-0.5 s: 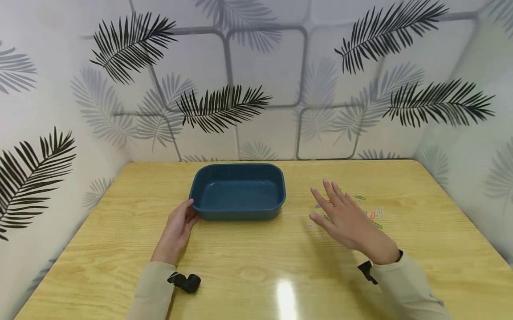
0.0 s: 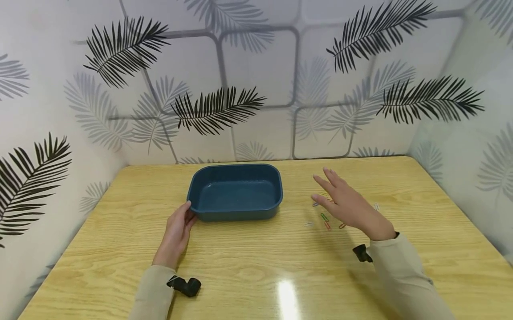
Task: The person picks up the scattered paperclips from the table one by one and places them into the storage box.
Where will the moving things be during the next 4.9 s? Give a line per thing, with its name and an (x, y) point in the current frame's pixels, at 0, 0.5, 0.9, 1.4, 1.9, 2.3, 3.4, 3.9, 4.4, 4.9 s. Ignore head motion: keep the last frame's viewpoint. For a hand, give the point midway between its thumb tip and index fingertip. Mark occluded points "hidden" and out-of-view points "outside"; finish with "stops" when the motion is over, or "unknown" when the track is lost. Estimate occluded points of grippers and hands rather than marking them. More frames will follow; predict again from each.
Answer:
white paperclip: (376, 209) (376, 209) (376, 209) (376, 209) hidden hidden (379, 210) (382, 208) (375, 205) (369, 201)
right hand: (311, 184) (330, 169) (358, 168) (372, 192) (366, 204) (366, 205) (370, 206) (372, 204) unknown

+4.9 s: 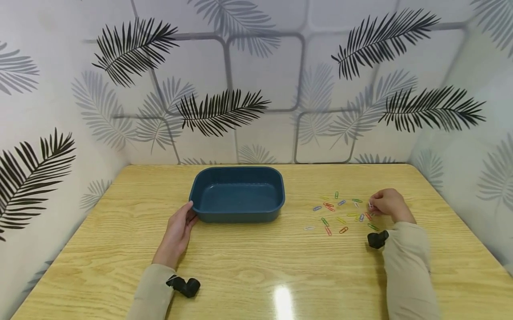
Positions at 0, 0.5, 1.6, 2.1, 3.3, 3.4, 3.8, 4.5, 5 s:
white paperclip: (371, 206) (356, 196) (331, 175) (310, 178) (282, 181) (281, 181) (276, 181) (276, 183) hidden
right hand: (363, 200) (348, 187) (327, 169) (308, 173) (281, 174) (280, 174) (275, 176) stops

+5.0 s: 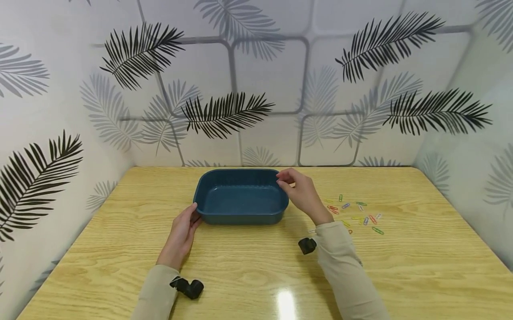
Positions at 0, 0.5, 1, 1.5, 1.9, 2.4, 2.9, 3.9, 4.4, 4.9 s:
right hand: (277, 178) (278, 179) (284, 180) (297, 179) (307, 190) (317, 209) (320, 218) stops

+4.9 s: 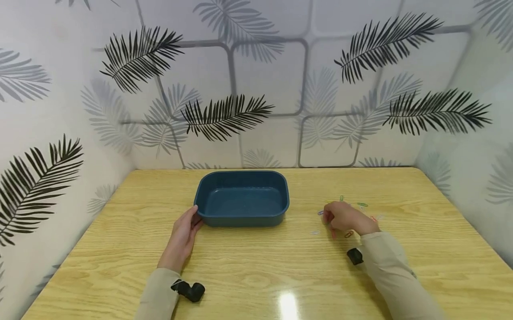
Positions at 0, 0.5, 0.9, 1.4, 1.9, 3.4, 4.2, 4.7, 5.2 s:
green paperclip: (328, 223) (315, 214) (303, 206) (295, 197) (288, 192) (270, 193) hidden hidden hidden
right hand: (323, 219) (310, 206) (301, 198) (295, 190) (288, 186) (271, 189) (271, 190) (282, 192) (294, 196)

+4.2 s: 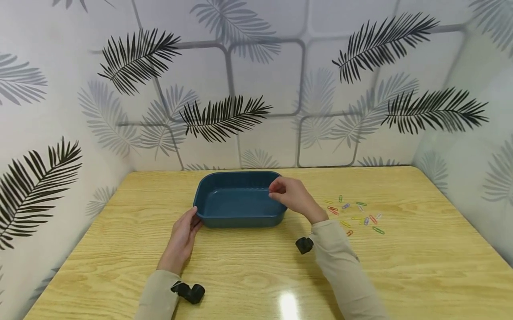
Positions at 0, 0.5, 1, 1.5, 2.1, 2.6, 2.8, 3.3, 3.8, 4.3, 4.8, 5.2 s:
red paperclip: (373, 219) (373, 219) (373, 219) (373, 219) (373, 219) (373, 219) (373, 219) (372, 219) (371, 219) (370, 216) (369, 212) (368, 210)
right hand: (270, 191) (281, 192) (293, 196) (314, 198) (345, 196) unknown

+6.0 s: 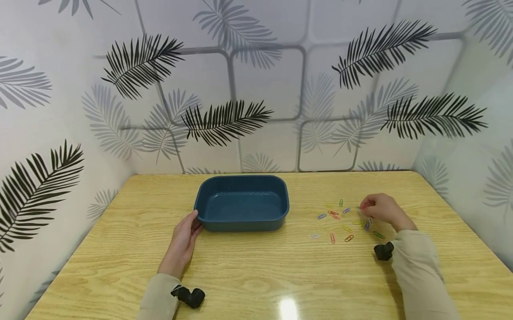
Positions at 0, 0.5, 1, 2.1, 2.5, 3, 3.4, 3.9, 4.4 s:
red paperclip: (361, 210) (341, 202) (319, 194) (280, 194) (275, 193) (276, 192) (274, 200) (272, 209) (270, 218)
right hand: (354, 208) (336, 198) (316, 191) (280, 191) (276, 189) (276, 190) (276, 189) (287, 186) (299, 190)

